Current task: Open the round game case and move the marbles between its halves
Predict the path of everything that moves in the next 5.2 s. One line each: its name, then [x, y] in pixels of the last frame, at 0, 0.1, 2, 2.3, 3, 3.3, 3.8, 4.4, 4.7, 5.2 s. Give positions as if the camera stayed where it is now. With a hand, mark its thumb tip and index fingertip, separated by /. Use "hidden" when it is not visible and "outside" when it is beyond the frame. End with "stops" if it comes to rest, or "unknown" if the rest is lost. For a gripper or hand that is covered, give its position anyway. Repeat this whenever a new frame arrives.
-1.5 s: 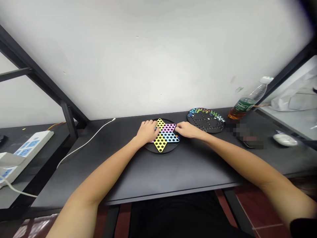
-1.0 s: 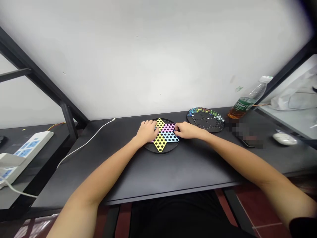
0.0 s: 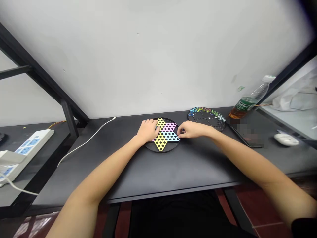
right hand: [180, 137]/[180, 138] [180, 137]/[181, 139] [192, 113]/[192, 114] unknown

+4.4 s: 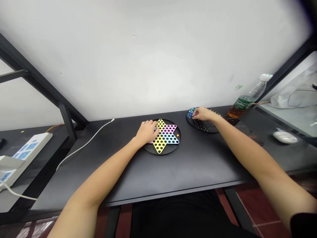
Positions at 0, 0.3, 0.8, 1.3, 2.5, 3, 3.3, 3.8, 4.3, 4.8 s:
left hand: [158, 128]/[157, 126] [158, 128]/[158, 126] [158, 128]/[157, 125] [158, 128]/[157, 125] [130, 127]/[129, 123] [132, 126]/[129, 121] [133, 126]/[130, 121] unknown
right hand: [193, 119]/[194, 117] [192, 118]/[194, 116] [178, 137]/[178, 137] [197, 118]/[197, 118] [170, 127]/[170, 120] [171, 126]/[170, 119] stops

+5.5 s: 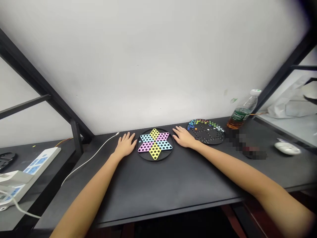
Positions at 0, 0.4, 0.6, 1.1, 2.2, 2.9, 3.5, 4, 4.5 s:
handful of dark blue marbles: [190, 126] [190, 126] [190, 127] [191, 127] [191, 125] [191, 124] [196, 122] [195, 122] [192, 123]
right hand: [173, 136]/[173, 129] [173, 136]/[173, 130] [179, 133]/[175, 130] [190, 130]/[188, 129] [190, 122]/[192, 123] [190, 128]/[191, 127] [195, 120]/[198, 122] [194, 122]/[197, 124] [190, 124]/[192, 124]

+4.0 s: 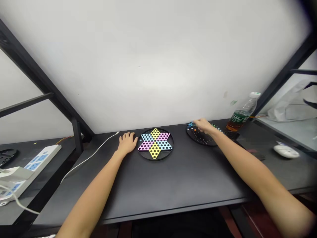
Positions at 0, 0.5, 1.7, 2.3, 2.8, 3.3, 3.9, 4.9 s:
right hand: [193, 123]/[196, 125] [190, 125]/[191, 125] [188, 125]/[193, 128] [185, 125]/[188, 128] [187, 125]/[190, 129] [192, 115]/[194, 120] [155, 152]/[160, 152] [150, 154]/[155, 153]

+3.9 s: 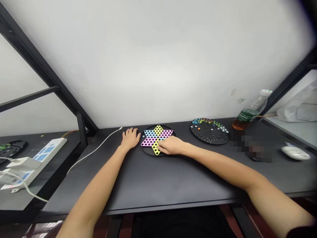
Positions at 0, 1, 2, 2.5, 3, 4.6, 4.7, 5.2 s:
right hand: [158, 149]/[163, 148] [153, 150]/[158, 149] [181, 132]/[176, 130] [176, 135]/[175, 128] [177, 133]/[177, 131] [197, 120]/[200, 120] [196, 121]/[198, 122] [196, 118]/[199, 119]

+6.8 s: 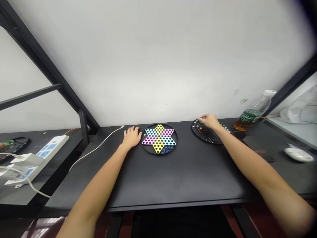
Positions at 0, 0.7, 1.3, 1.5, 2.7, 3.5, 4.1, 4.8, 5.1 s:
handful of light blue marbles: [201, 120] [201, 121] [202, 121] [208, 120] [206, 117] [205, 116] [204, 116] hidden hidden
right hand: [197, 119]/[200, 120] [198, 122]/[203, 122] [198, 122]/[202, 122] [204, 117]/[208, 117] [203, 113]/[205, 115] unknown

